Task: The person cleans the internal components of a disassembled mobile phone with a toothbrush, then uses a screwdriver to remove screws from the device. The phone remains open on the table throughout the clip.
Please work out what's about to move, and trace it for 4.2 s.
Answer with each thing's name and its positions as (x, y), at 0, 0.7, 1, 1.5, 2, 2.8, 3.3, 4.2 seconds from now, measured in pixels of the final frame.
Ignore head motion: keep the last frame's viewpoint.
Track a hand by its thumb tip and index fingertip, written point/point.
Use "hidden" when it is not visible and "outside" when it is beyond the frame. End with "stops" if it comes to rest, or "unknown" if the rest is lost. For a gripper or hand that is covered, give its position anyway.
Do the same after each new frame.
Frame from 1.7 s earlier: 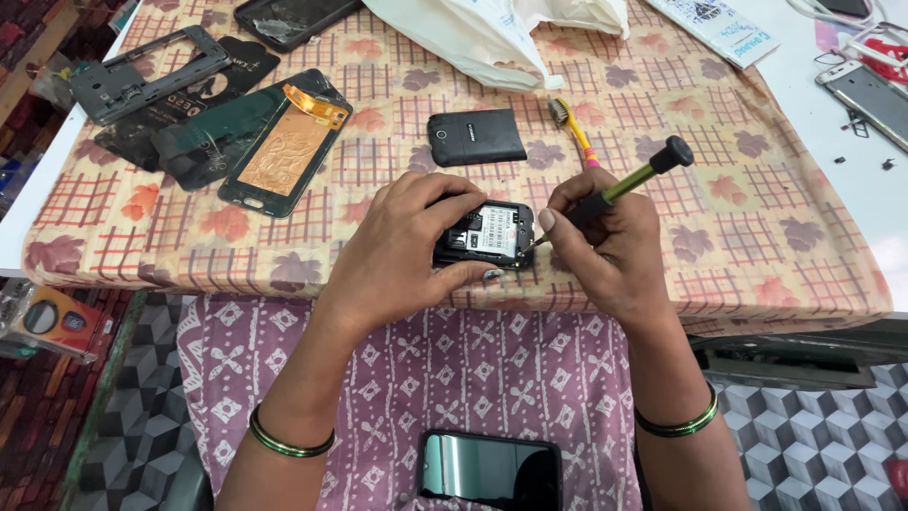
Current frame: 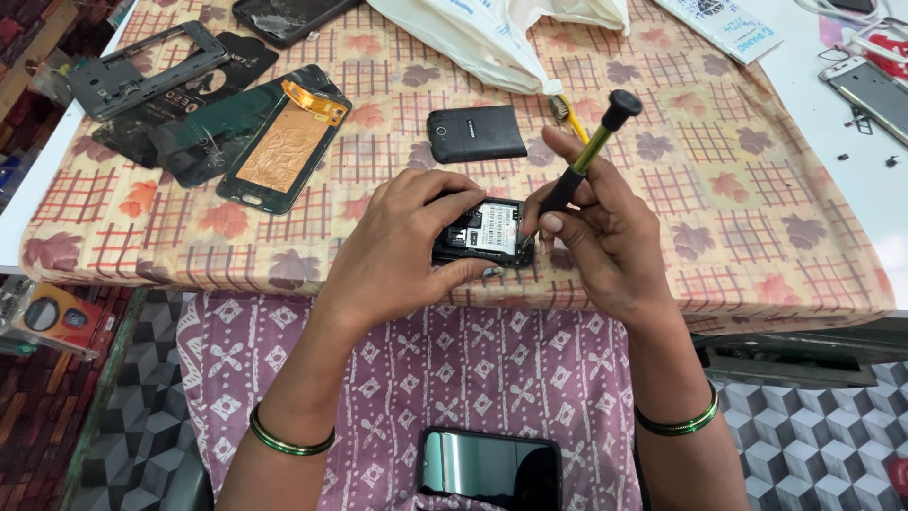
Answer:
green and black precision screwdriver: (577, 172) (572, 175) (560, 189) (563, 167) (576, 172) (591, 182) (603, 179) (598, 183)
left hand: (482, 269)/(478, 196) (481, 270)/(477, 196) (501, 218)/(516, 157) (559, 173)/(570, 136) (569, 184)/(583, 151) (588, 201)/(576, 166) (484, 263)/(477, 187) (479, 276)/(478, 194)
right hand: (547, 214)/(553, 133) (541, 219)/(540, 147) (536, 225)/(546, 178) (531, 232)/(533, 204) (543, 224)/(548, 189) (546, 218)/(555, 190) (548, 213)/(559, 202) (542, 216)/(552, 208)

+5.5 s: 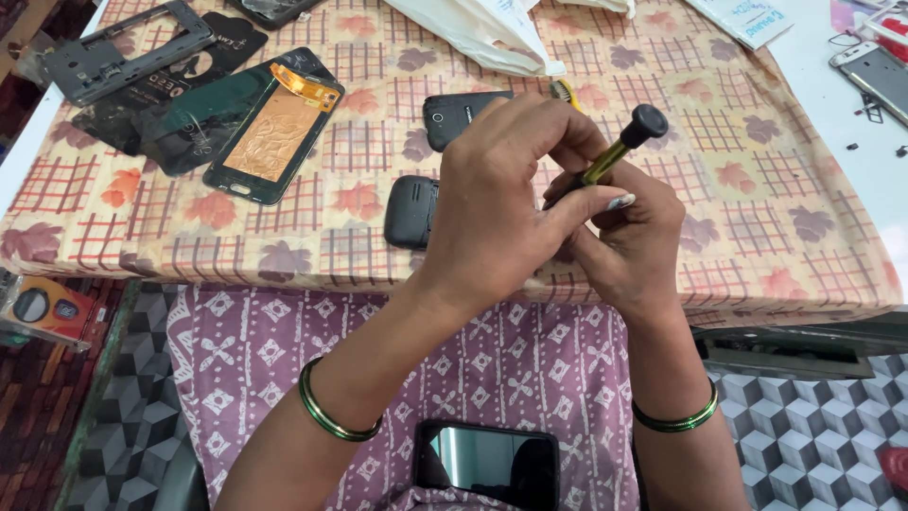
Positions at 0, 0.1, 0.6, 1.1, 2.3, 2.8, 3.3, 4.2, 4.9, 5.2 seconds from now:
green and black precision screwdriver: (592, 175) (594, 171) (598, 168) (591, 166) (588, 169) (578, 174) (572, 177) (567, 165) (569, 165) (576, 178)
left hand: (615, 195)/(586, 154) (607, 195)/(574, 157) (481, 255)/(476, 168) (474, 263)/(470, 179) (478, 262)/(474, 182) (477, 262)/(476, 182) (489, 255)/(488, 173) (566, 173)/(581, 113) (545, 176)/(573, 137) (563, 189)/(573, 151)
right hand: (555, 200)/(561, 188) (561, 204)/(563, 193) (549, 201)/(558, 185) (547, 200)/(550, 184) (548, 205)/(543, 166) (540, 210)/(534, 174) (538, 211)/(530, 178) (540, 212)/(539, 194) (546, 215)/(549, 187) (539, 224)/(548, 165)

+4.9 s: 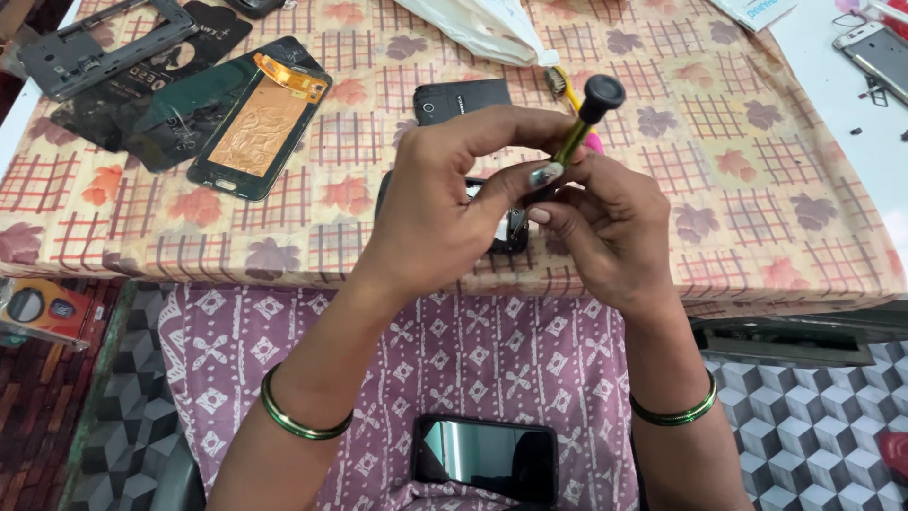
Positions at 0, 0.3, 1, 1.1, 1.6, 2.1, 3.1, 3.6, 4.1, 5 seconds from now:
green and black precision screwdriver: (565, 155) (572, 168) (604, 160) (623, 166) (583, 175) (583, 173) (556, 186) (572, 174) (626, 156) (607, 153)
left hand: (540, 166)/(569, 126) (559, 179)/(568, 140) (498, 179)/(486, 144) (480, 207)/(461, 155) (478, 256)/(453, 174) stops
right hand: (542, 206)/(545, 178) (535, 216)/(543, 155) (540, 193)/(554, 179) (547, 183)/(564, 166) (541, 168)/(536, 150) (546, 167)/(541, 155) (525, 180)/(524, 159) (536, 155)/(535, 151) (620, 135)/(564, 147) (561, 182)/(562, 191)

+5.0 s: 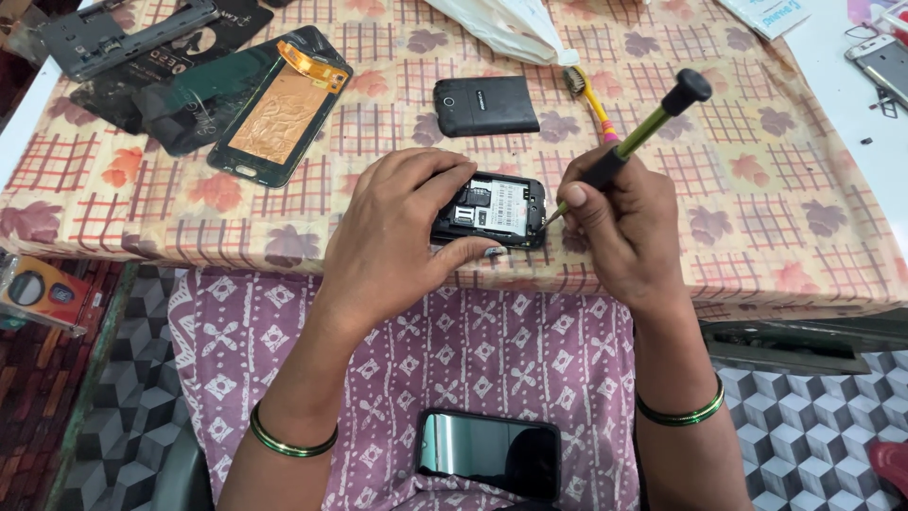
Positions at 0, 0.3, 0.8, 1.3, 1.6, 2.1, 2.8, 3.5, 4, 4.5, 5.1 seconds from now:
green and black precision screwdriver: (619, 155) (612, 157) (607, 159) (577, 169) (579, 157) (576, 153) (592, 157) (594, 151) (592, 164) (585, 163) (587, 158)
left hand: (488, 251)/(465, 171) (489, 251)/(465, 170) (486, 251)/(466, 172) (496, 228)/(488, 149) (558, 170)/(587, 103) (609, 163)/(586, 123) (606, 169)/(600, 129) (569, 164)/(604, 117) (612, 195)/(584, 146) (588, 181)/(594, 126) (564, 172)/(592, 128)
right hand: (572, 181)/(572, 190) (562, 185)/(566, 191) (557, 187)/(564, 196) (527, 211)/(547, 206) (535, 205)/(560, 204) (548, 208)/(560, 195) (565, 198)/(558, 188) (573, 186)/(560, 189) (565, 189)/(567, 188) (558, 202)/(557, 176) (552, 202)/(552, 197)

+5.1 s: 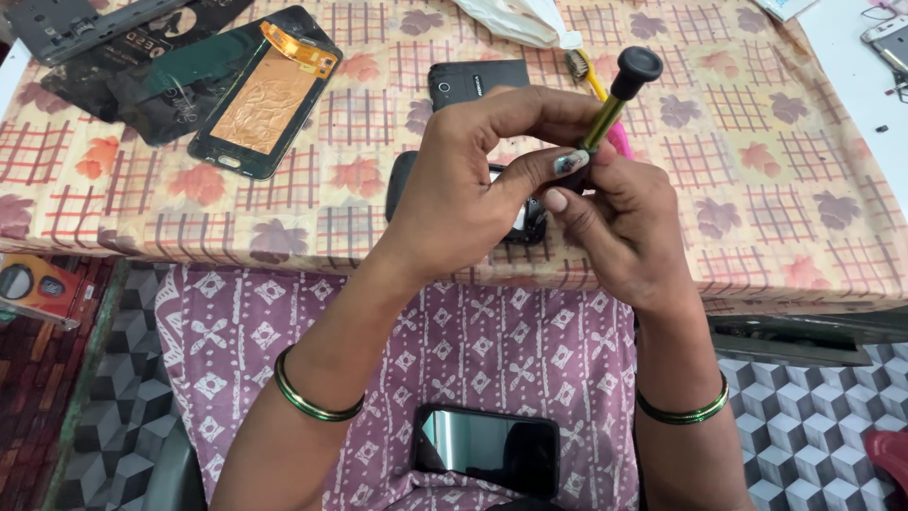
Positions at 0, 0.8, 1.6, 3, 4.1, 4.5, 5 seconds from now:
green and black precision screwdriver: (587, 148) (599, 156) (601, 158) (616, 158) stops
left hand: (564, 162)/(594, 116) (560, 167)/(611, 121) (559, 172)/(599, 132) (562, 173)/(568, 134) (625, 175)/(631, 126) (611, 178)/(620, 127) (595, 177)/(620, 144)
right hand: (551, 194)/(552, 188) (553, 195)/(560, 180) (559, 192)/(563, 183) (566, 188)/(576, 173) (572, 190)/(569, 187) (570, 201)/(571, 148) (565, 195)/(567, 185)

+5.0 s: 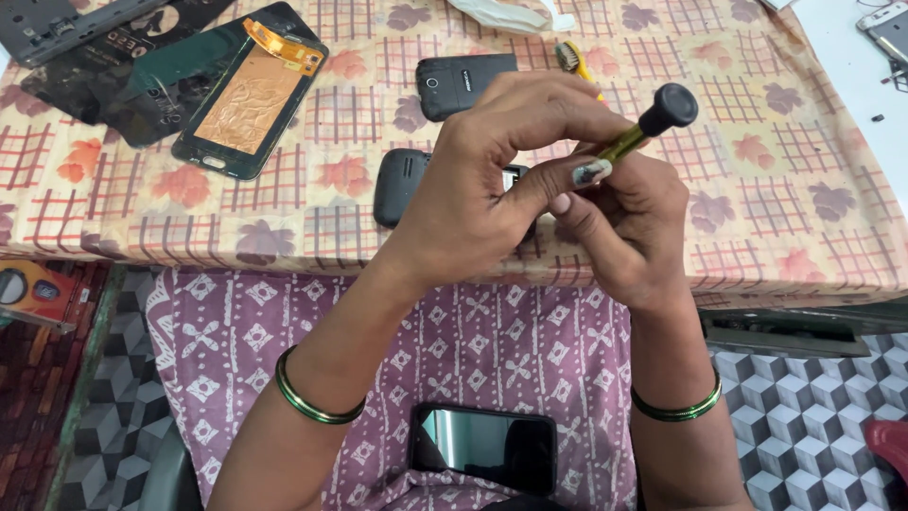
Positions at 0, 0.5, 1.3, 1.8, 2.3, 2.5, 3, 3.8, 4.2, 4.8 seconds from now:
green and black precision screwdriver: (607, 158) (611, 157) (622, 147) (614, 149) (579, 154) (589, 148) (596, 154) (594, 147) (585, 153) (597, 155)
left hand: (589, 171)/(614, 138) (616, 177)/(605, 129) (500, 162)/(494, 141) (502, 178)/(494, 154) (532, 163)/(543, 118) (575, 164)/(592, 135) (630, 178)/(586, 136) (587, 169)/(600, 126) (594, 180)/(586, 128) (570, 167)/(602, 128)
right hand: (560, 190)/(562, 180) (564, 183)/(573, 170) (564, 175)/(579, 165) (559, 179)/(571, 166) (535, 198)/(549, 182) (544, 193)/(556, 178) (563, 180)/(566, 178) (567, 181)/(568, 163) (563, 193)/(567, 166) (557, 187)/(562, 176)

